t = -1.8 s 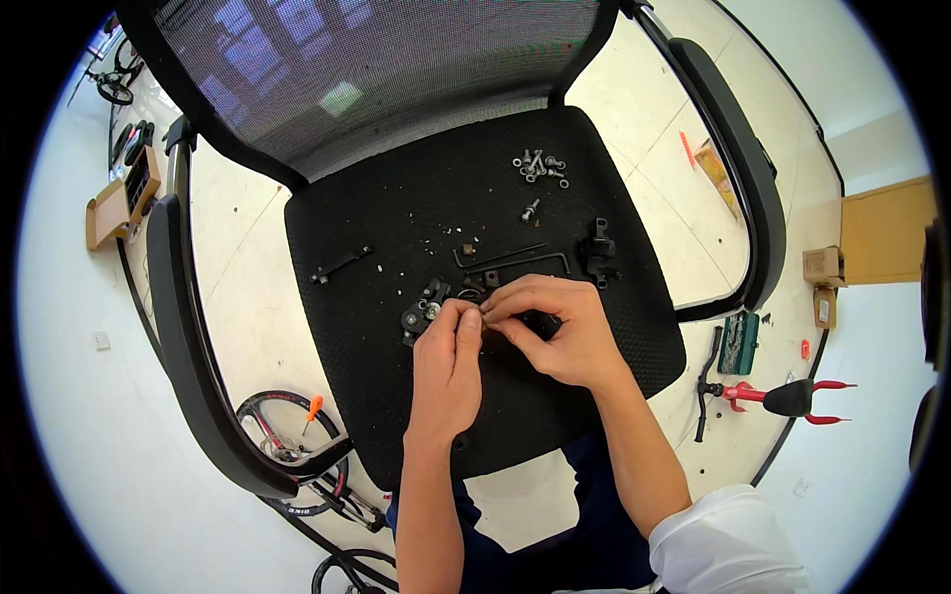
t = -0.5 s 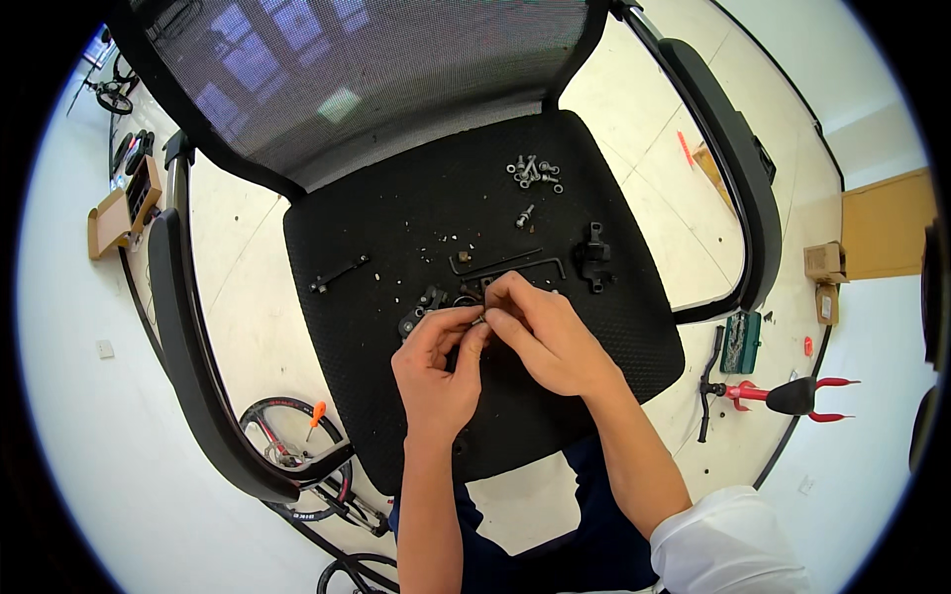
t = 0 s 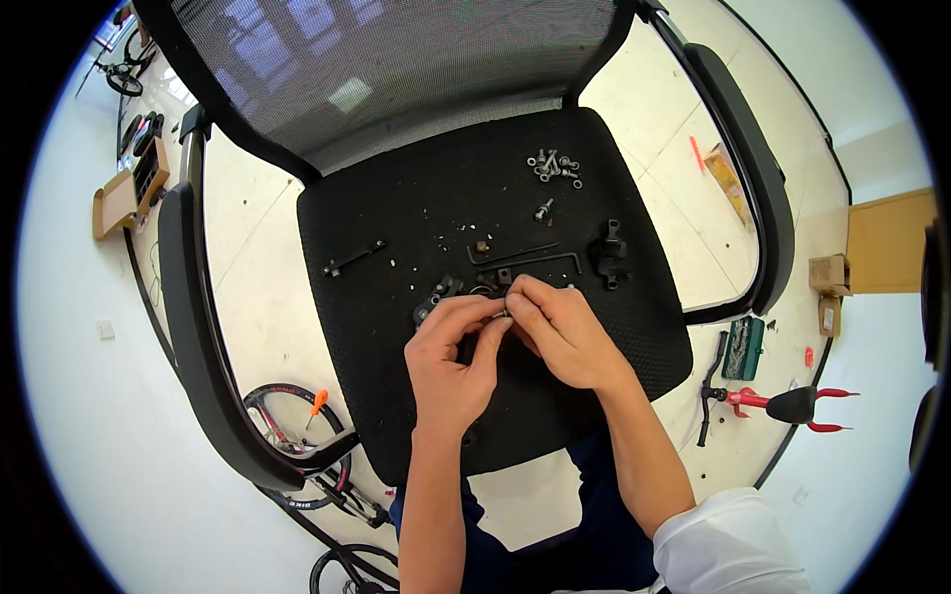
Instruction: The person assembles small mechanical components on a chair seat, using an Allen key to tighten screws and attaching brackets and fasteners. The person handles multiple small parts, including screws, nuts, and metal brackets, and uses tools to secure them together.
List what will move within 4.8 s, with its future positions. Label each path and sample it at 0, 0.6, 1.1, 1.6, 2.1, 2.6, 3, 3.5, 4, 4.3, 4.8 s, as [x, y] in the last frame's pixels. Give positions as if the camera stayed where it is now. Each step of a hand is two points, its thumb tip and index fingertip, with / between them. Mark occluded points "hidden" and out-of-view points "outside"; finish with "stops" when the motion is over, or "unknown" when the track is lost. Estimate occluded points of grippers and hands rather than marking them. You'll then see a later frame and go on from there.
black metal mounting bracket: [355, 258] [355, 258] [355, 258] [355, 258] [370, 278] [423, 294] [456, 298] [465, 297] [475, 291] stops
silver bolt with washer: [502, 313] [503, 316] [504, 316] [509, 293] [497, 286] [469, 301] [473, 292] [481, 289] [489, 286] stops
left hand: [500, 320]/[500, 302] [504, 323]/[502, 303] [507, 326]/[504, 305] [490, 309]/[474, 271] [376, 291]/[370, 282] [433, 306]/[435, 294] [457, 317]/[463, 298] [467, 314]/[475, 296] [477, 311]/[487, 295] stops
right hand: [514, 303]/[520, 316] [515, 302]/[521, 321] [514, 297]/[521, 328] [513, 293]/[515, 303] [500, 298]/[494, 280] [476, 310]/[475, 293] [484, 302]/[483, 283] [488, 294]/[493, 290] [495, 290]/[499, 284] [499, 295]/[503, 290] [501, 295]/[503, 287]

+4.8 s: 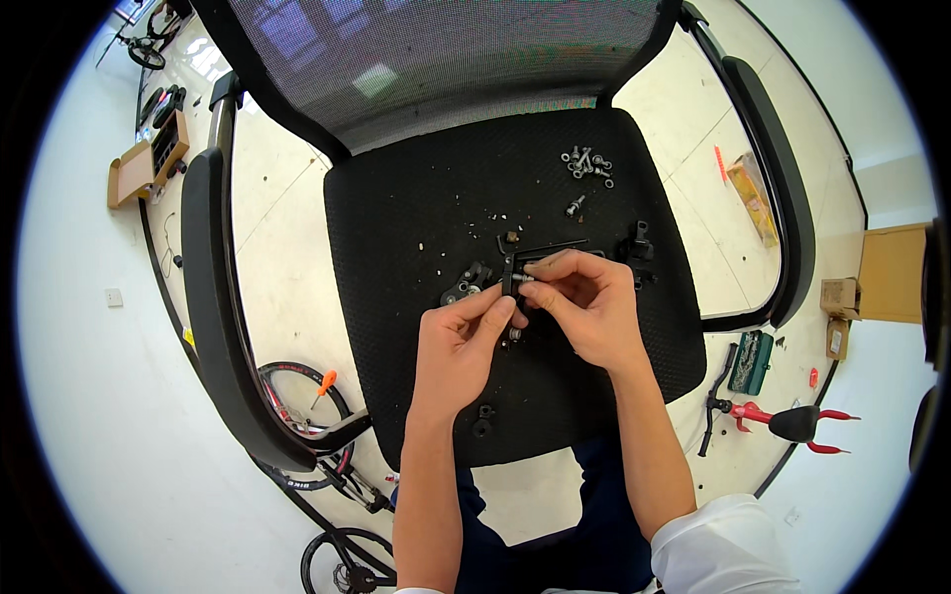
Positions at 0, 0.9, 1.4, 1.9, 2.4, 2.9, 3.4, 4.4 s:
right hand: [530, 286]/[532, 278] [533, 273]/[536, 286] [534, 279]/[539, 298] [537, 274]/[541, 279] [541, 272]/[540, 281] [528, 291]/[531, 271] [535, 288]/[535, 271] [540, 272]/[540, 279]

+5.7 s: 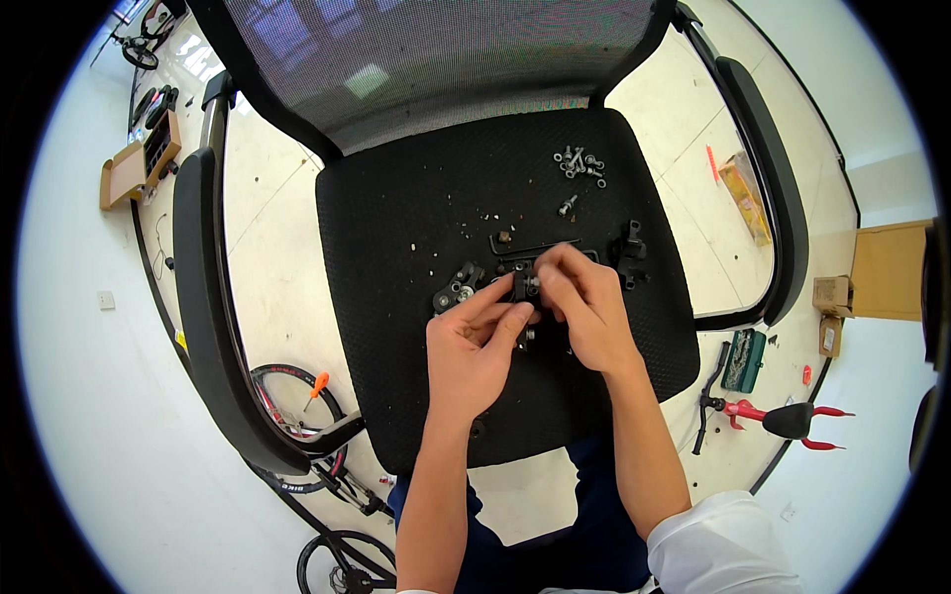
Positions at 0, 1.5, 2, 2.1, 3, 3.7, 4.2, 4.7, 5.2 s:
black metal mounting bracket: [522, 287] [515, 289] [505, 284] [504, 282] [505, 286] [472, 287] [556, 321] [507, 300] [512, 264]
silver bolt with washer: [533, 282] hidden [515, 280] [512, 279] hidden hidden [543, 293] hidden hidden
left hand: [525, 310]/[517, 278] [528, 309]/[512, 280] [512, 304]/[499, 274] [509, 304]/[499, 276] [510, 307]/[496, 276] [478, 307]/[451, 252] [534, 369]/[551, 341] [491, 323]/[529, 305] [469, 329]/[519, 310]
right hand: [543, 264]/[539, 287] [530, 281]/[532, 280] [522, 282]/[526, 293] [523, 284]/[522, 287] [520, 280]/[515, 282] [501, 300]/[507, 309] [559, 258]/[539, 299] [510, 289]/[517, 301] [524, 289]/[515, 301]

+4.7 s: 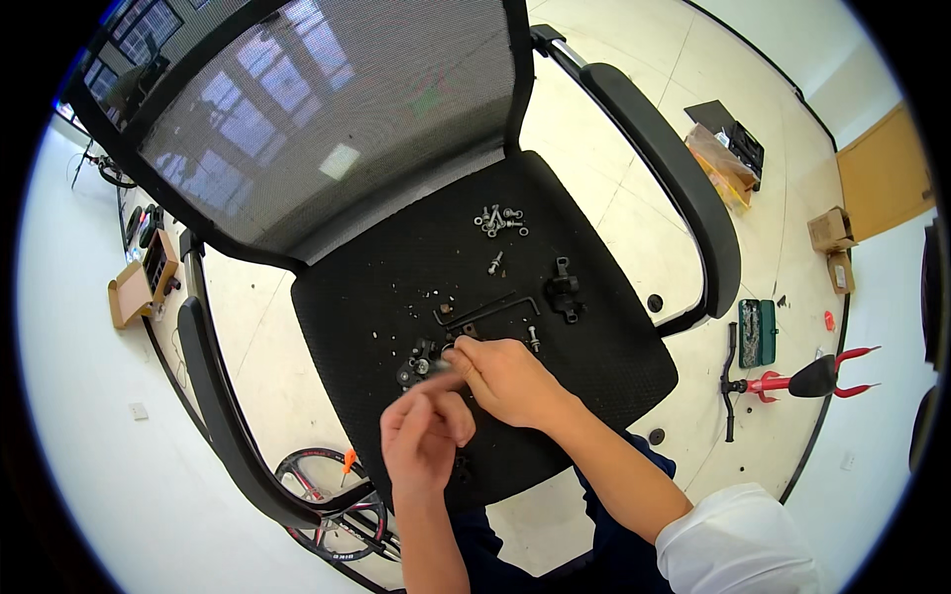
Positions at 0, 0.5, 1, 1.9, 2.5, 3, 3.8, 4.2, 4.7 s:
black metal mounting bracket: [444, 367] [441, 336] [456, 379] [445, 386] [453, 381] [467, 388] [480, 392] [455, 370] [464, 388]
left hand: [423, 392]/[454, 370] [408, 399]/[454, 373] [405, 390]/[456, 361] [402, 390]/[441, 370] [434, 386]/[468, 393] [426, 391]/[468, 380] [452, 389]/[476, 377] [444, 372]/[455, 366] [476, 384]/[463, 392]
right hand: [451, 355]/[465, 362] [457, 354]/[460, 363] [454, 358]/[462, 371] [452, 369]/[455, 377] [454, 357]/[458, 371] [460, 348]/[464, 365] [462, 349]/[465, 362] [458, 356]/[469, 368] [513, 291]/[519, 280]

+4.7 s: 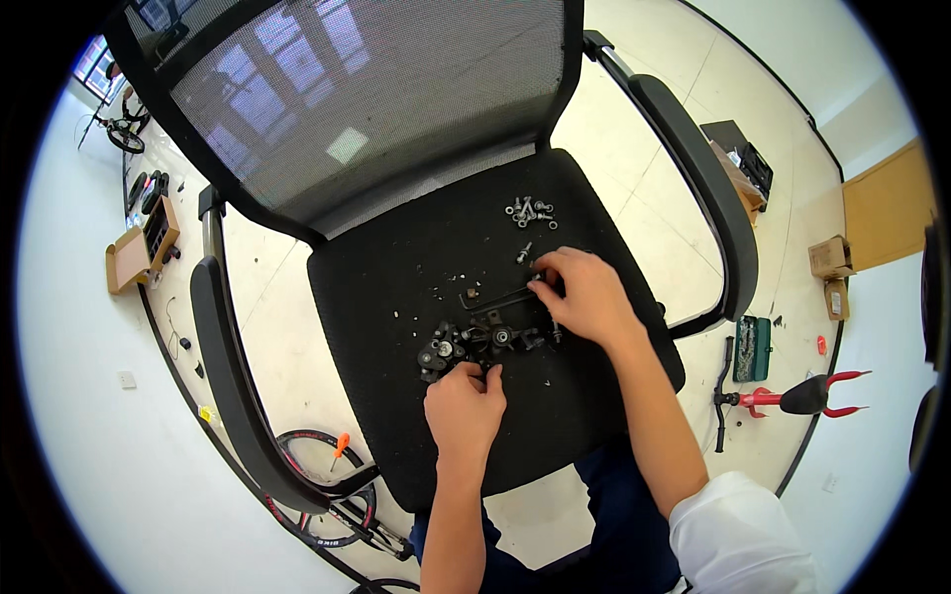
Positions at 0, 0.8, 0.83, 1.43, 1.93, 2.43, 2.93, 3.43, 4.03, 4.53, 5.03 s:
black metal mounting bracket: [483, 374] [488, 337] [486, 333] [483, 329] [490, 335] [486, 328] [493, 333] [490, 330] [497, 328] stops
silver bolt with washer: hidden [468, 310] [472, 303] [482, 305] [487, 314] [476, 304] [488, 307] [485, 306] [496, 304] [492, 303] [489, 306]
left hand: [495, 371]/[481, 378] [495, 363]/[483, 346] [496, 363]/[484, 346] [503, 363]/[487, 347] [511, 361]/[491, 349] [506, 357]/[490, 346] [513, 362]/[498, 349] stops
right hand: [541, 281]/[546, 272] [512, 340]/[504, 327] [509, 341]/[501, 328] [517, 348]/[509, 335] [515, 340]/[515, 347] [516, 338]/[511, 340] [512, 347]/[512, 344] [519, 341]/[520, 345] [516, 351]/[518, 348] [524, 350]/[522, 342] [522, 334]/[522, 346]

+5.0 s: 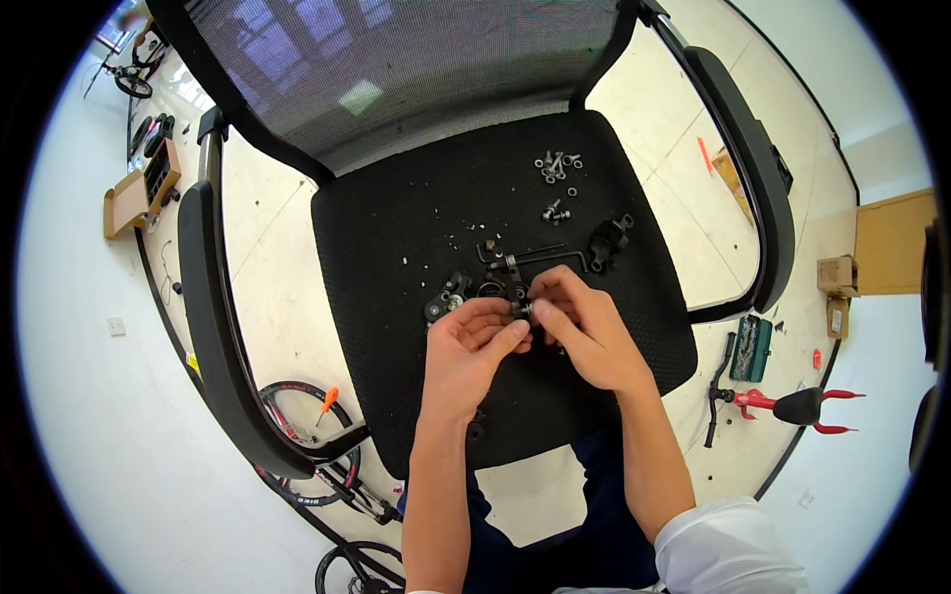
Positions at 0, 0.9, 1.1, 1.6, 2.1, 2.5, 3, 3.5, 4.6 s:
black metal mounting bracket: [514, 288] [516, 288] [515, 287] [516, 294] [514, 288] [510, 295] [498, 294] [480, 314] [525, 307]
silver bolt with washer: [507, 261] [514, 259] [510, 261] [513, 268] [511, 261] [510, 269] [489, 267] [476, 285] [534, 274]
silver bolt with washer: [528, 309] [530, 314] [531, 311] [529, 316] [529, 313] [518, 321] [514, 317] [491, 334] [525, 322]
left hand: [524, 325]/[515, 305] [528, 328]/[520, 309] [528, 328]/[519, 309] [534, 331]/[526, 315] [529, 328]/[521, 311] [523, 335]/[514, 315] [514, 332]/[505, 316] [494, 351]/[485, 337] [494, 361]/[484, 352]
right hand: [542, 295]/[539, 308] [536, 310]/[539, 318] [538, 309]/[539, 314] [534, 315]/[537, 316] [537, 307]/[540, 312] [523, 310]/[525, 326] [524, 318]/[524, 322] [503, 331]/[508, 335] [524, 310]/[529, 297]

